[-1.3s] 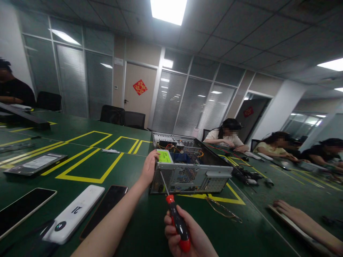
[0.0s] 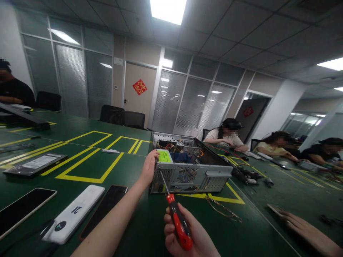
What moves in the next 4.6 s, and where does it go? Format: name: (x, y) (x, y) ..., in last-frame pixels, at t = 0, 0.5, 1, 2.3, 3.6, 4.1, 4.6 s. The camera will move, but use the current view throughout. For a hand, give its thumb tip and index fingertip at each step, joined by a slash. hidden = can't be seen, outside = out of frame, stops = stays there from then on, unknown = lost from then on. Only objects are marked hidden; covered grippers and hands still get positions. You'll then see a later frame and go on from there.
red and black screwdriver: (174, 208) (175, 208) (175, 207) (160, 228) (160, 225) (155, 228) (164, 226)
right hand: (174, 201)/(168, 210) (175, 203)/(175, 215) (178, 201)/(171, 207) (166, 234)/(156, 229) (164, 239)/(152, 236) outside/(149, 228) (165, 238)/(159, 236)

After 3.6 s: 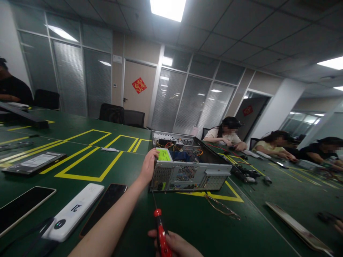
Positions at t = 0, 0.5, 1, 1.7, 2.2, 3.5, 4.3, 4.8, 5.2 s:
red and black screwdriver: (160, 223) (155, 225) (163, 224) (162, 224) (184, 209) (181, 209) (187, 206) (183, 203) (189, 206)
right hand: (163, 236)/(152, 233) (163, 256)/(148, 225) (165, 236)/(159, 234) (167, 231)/(156, 232) (188, 212)/(175, 207) (186, 211)/(173, 208) (195, 215)/(181, 210) (195, 222)/(178, 207) (203, 213)/(186, 209)

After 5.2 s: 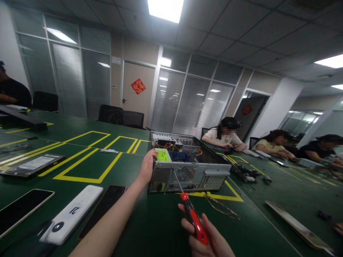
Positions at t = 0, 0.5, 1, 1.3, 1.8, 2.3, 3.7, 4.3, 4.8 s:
red and black screwdriver: (189, 206) (186, 203) (188, 206) (185, 205) (183, 209) (165, 226) (167, 222) (162, 226) (163, 226)
right hand: (202, 214)/(185, 209) (200, 217)/(184, 206) (201, 213)/(188, 209) (197, 217)/(184, 199) (195, 226)/(178, 207) (169, 225)/(159, 228) (170, 222)/(164, 223) (162, 220)/(154, 235) (164, 220)/(154, 234)

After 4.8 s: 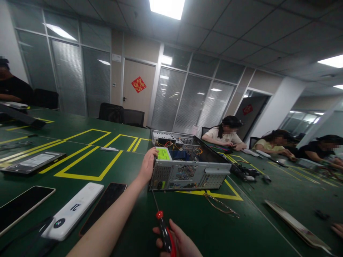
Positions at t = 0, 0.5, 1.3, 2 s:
right hand: (164, 218)/(153, 231) (166, 216)/(155, 230) (163, 219)/(160, 238) (163, 219)/(156, 231)

